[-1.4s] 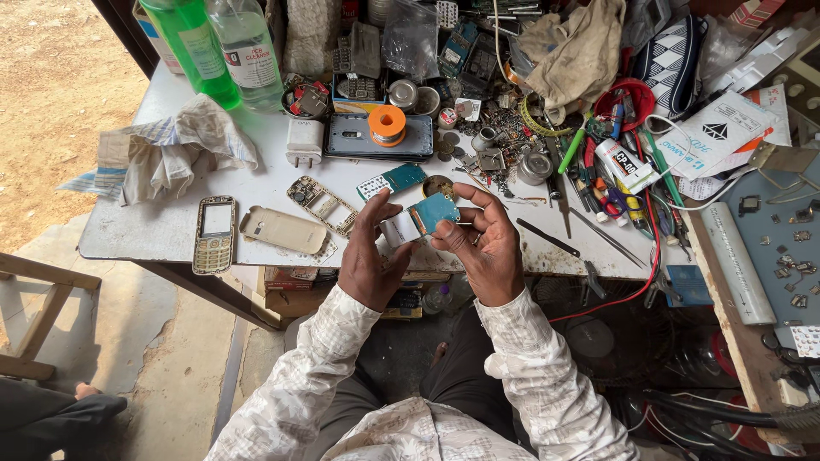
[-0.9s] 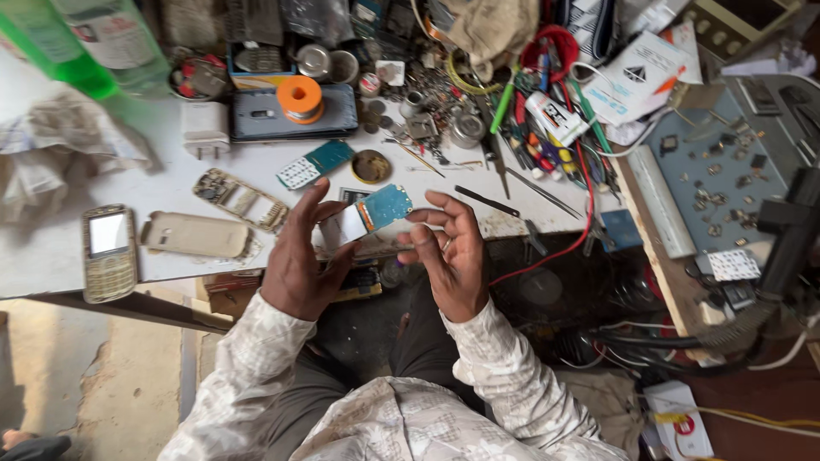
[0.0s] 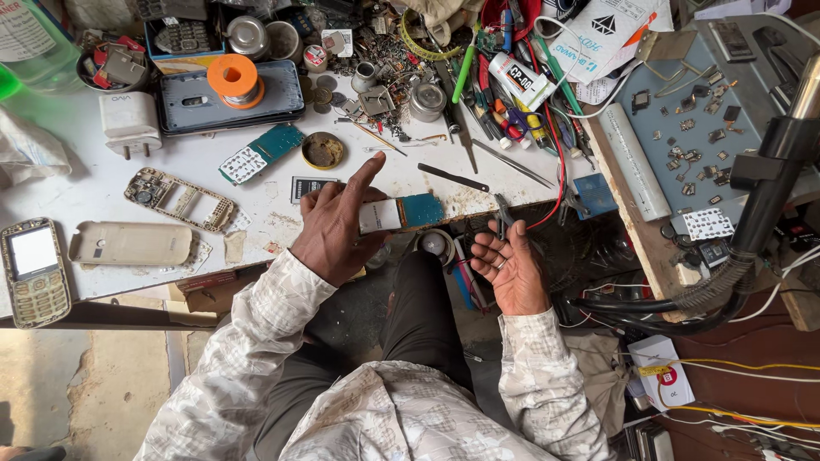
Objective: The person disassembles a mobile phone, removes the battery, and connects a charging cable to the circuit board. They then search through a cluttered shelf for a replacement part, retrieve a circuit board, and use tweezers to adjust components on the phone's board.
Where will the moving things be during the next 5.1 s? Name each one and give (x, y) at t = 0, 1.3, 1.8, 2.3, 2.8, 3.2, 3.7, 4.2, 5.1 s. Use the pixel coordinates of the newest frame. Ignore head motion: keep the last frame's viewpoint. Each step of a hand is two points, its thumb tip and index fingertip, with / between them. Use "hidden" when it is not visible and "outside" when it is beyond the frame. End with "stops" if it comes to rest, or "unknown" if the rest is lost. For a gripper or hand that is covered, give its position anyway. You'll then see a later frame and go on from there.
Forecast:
grey metal clamp: (504, 215) (440, 232) (441, 235) (441, 235) (441, 235) (438, 236) (441, 227) stops
left hand: (382, 244)/(378, 156) (385, 249)/(377, 158) (383, 250)/(376, 154) (385, 249)/(376, 154) (393, 252)/(376, 163) (389, 250)/(378, 164) (335, 229)/(353, 196) (350, 224)/(350, 215) (345, 205)/(343, 180)
right hand: (526, 229)/(493, 225) (462, 244)/(436, 246) (525, 192)/(542, 166) (528, 180)/(537, 154) (494, 216)/(499, 215) (432, 261)/(441, 271) (463, 243)/(471, 240) (480, 238)/(487, 232) (499, 170)/(503, 151)

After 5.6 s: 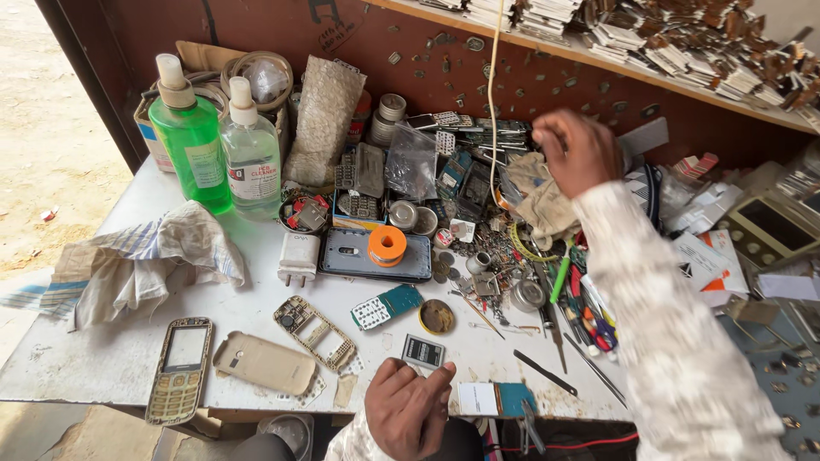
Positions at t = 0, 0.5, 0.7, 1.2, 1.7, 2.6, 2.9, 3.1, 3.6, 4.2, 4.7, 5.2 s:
blue circuit board with metal shields: (454, 173) (454, 173) (454, 173) (454, 173) (454, 173) (454, 173) (454, 173) (454, 173) (454, 173) (454, 173) (453, 161) (441, 117)
left hand: (444, 391)/(447, 360) (438, 404)/(443, 391) (436, 405)/(442, 393) (436, 405)/(444, 391) (435, 401)/(443, 388) (436, 403)/(445, 389) (437, 405)/(441, 386) (434, 398)/(438, 380) (423, 401)/(430, 375) (430, 393)/(437, 359) (432, 397)/(442, 361) (434, 401)/(444, 365)
right hand: (538, 133)/(541, 131) (457, 124)/(457, 117) (446, 123)/(446, 116) (454, 102)/(456, 102) (463, 103)/(466, 106) (460, 112)/(454, 106) (454, 123)/(454, 117) (465, 107)/(465, 102) (518, 120)/(511, 113) (463, 157)/(465, 142) (467, 143)/(472, 136) (464, 103)/(470, 105)

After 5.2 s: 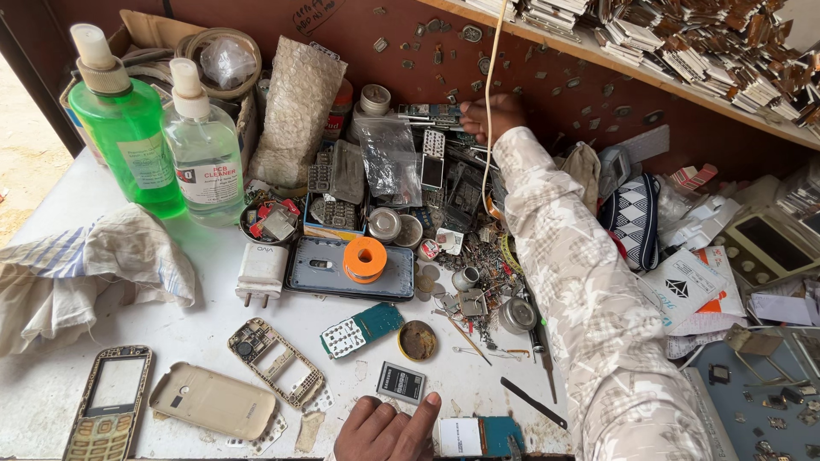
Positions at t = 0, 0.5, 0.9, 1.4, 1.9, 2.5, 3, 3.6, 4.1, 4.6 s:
beige cloth: (577, 183) (577, 183) (577, 183) (577, 183) (577, 183) (559, 207) (547, 198) (709, 168) (755, 177) (735, 242)
teal phone board with screen and keypad: (433, 156) (433, 156) (450, 157) (459, 102) hidden hidden hidden hidden hidden hidden
left hand: (415, 425)/(428, 388) (412, 428)/(427, 389) (410, 425)/(425, 388) (423, 430)/(429, 390) (425, 429)/(431, 391) (417, 419)/(423, 384) (414, 405)/(408, 379) (412, 403)/(411, 376) (395, 410)/(396, 379) (390, 421)/(394, 387)
right hand: (459, 99)/(465, 102) (462, 140)/(417, 144) (466, 147)/(471, 142) (486, 103)/(485, 98) (454, 113)/(453, 110) (593, 146)/(581, 145) (625, 205)/(647, 185) (720, 144)/(748, 126) (655, 196)/(696, 186) (634, 225)/(690, 212)

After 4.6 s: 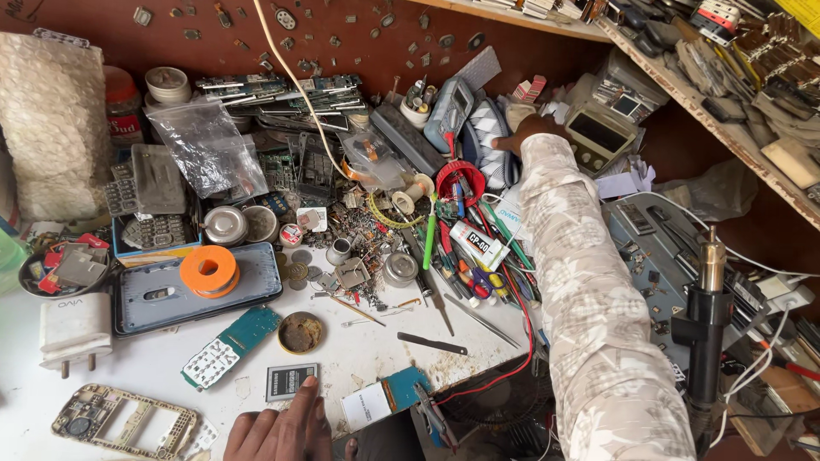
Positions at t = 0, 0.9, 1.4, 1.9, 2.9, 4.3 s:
left hand: (308, 410)/(300, 378) (306, 412)/(300, 381) (316, 400)/(306, 373) (323, 401)/(312, 369) (323, 381)/(308, 357) (335, 369)/(310, 380)
right hand: (489, 146)/(531, 122) (501, 132)/(530, 119) (417, 143)/(425, 119) (381, 179)/(382, 147) (383, 161)/(393, 146) (365, 120)/(365, 122)

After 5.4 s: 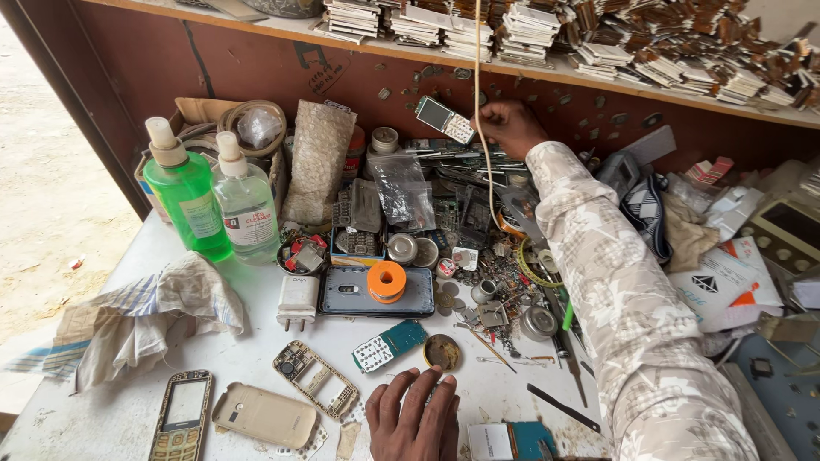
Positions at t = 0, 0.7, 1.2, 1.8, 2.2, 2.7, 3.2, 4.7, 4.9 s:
teal phone board with screen and keypad: (445, 119) (564, 358) outside outside outside outside outside outside outside
left hand: (452, 405)/(448, 381) (451, 386)/(451, 357) outside outside/(427, 436) outside outside outside outside outside
right hand: (468, 120)/(471, 125) (632, 383)/(619, 380) outside outside outside outside outside outside outside

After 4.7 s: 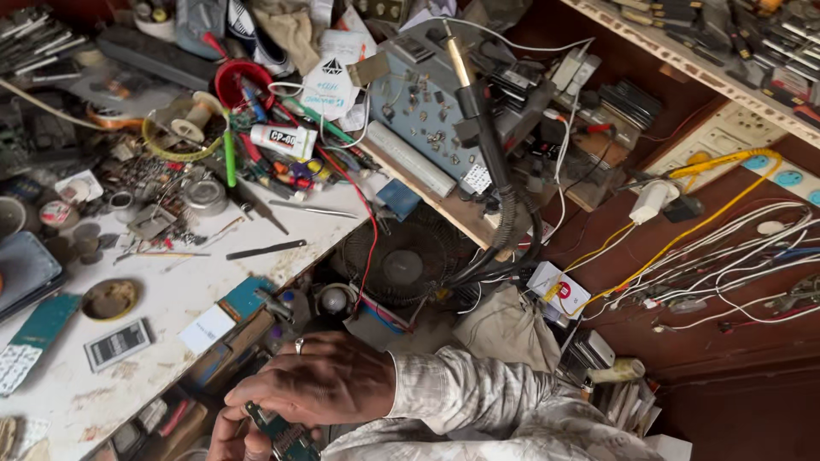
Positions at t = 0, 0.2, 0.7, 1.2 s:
teal phone board with screen and keypad: (282, 434) (280, 417) hidden hidden
left hand: (252, 429)/(259, 399) (260, 413)/(264, 391) (273, 374)/(272, 358) (286, 383)/(281, 364)
right hand: (272, 416)/(242, 394) (284, 405)/(261, 382) (289, 402)/(273, 388) (277, 420)/(255, 406)

